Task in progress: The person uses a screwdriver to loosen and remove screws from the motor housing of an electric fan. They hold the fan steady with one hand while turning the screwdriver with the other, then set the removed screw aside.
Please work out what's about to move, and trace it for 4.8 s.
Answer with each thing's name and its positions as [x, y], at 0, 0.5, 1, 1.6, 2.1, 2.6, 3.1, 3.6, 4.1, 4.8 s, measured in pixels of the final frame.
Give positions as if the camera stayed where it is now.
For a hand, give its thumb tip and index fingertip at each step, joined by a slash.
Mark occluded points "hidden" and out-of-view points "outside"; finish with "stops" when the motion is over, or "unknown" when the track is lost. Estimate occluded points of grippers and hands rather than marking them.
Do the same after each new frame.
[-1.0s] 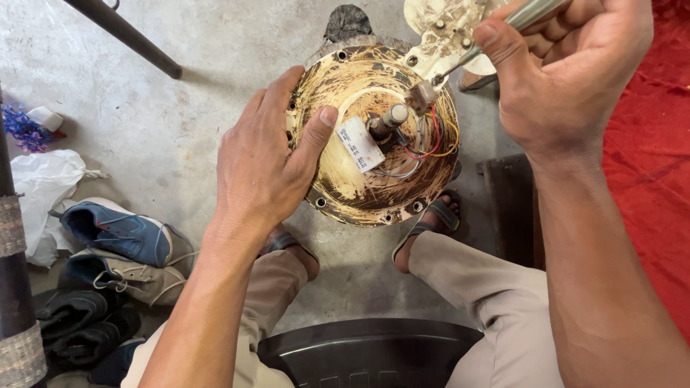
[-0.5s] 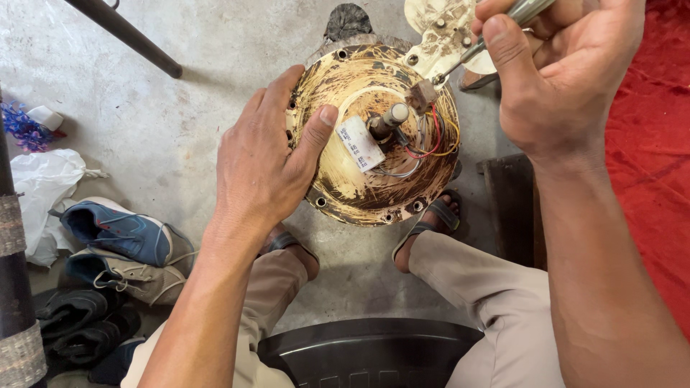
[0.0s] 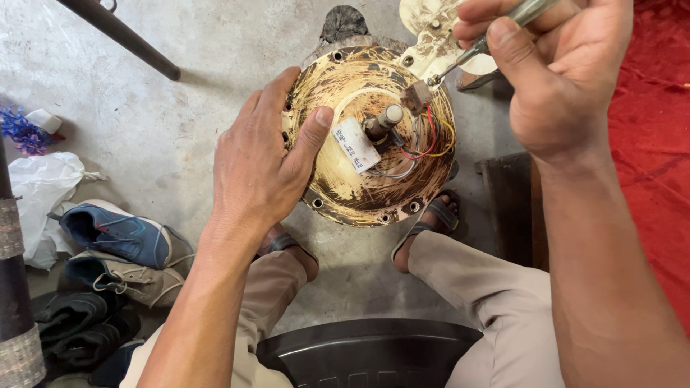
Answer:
screwdriver with translucent greenish handle: [505, 24] [501, 18] [498, 18] [500, 19] [501, 28] [509, 31] [538, 29] [472, 67] [467, 69] [480, 61]
right hand: [500, 23]/outside [486, 34]/outside [481, 37]/outside [498, 25]/outside [512, 36]/outside [532, 10]/outside [556, 18]/outside [425, 66]/[440, 49] [418, 73]/[452, 63] [456, 52]/[451, 42]

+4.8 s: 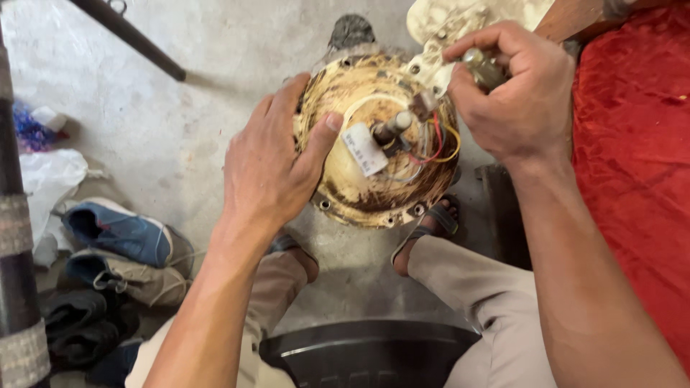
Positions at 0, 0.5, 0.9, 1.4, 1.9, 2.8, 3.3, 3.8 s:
screwdriver with translucent greenish handle: [485, 71] [476, 74] [536, 61] [539, 71] [529, 76] [481, 77] [451, 96] [453, 105]
small metal screw: hidden hidden [487, 18] [535, 21] [518, 58] [413, 72] [382, 94] [377, 102]
left hand: [336, 113]/[300, 75] [341, 107]/[310, 70] [337, 108]/[312, 74] [335, 106]/[313, 77] [335, 106]/[313, 78] [359, 127]/[321, 91] [378, 145]/[370, 102] [376, 136]/[365, 98]
right hand: [462, 62]/[458, 53] [422, 68]/[431, 54] [491, 28]/[500, 23] [545, 42]/[533, 43] [521, 67]/[519, 46] [430, 68]/[426, 61] [391, 102]/[396, 88] [394, 103]/[392, 94]

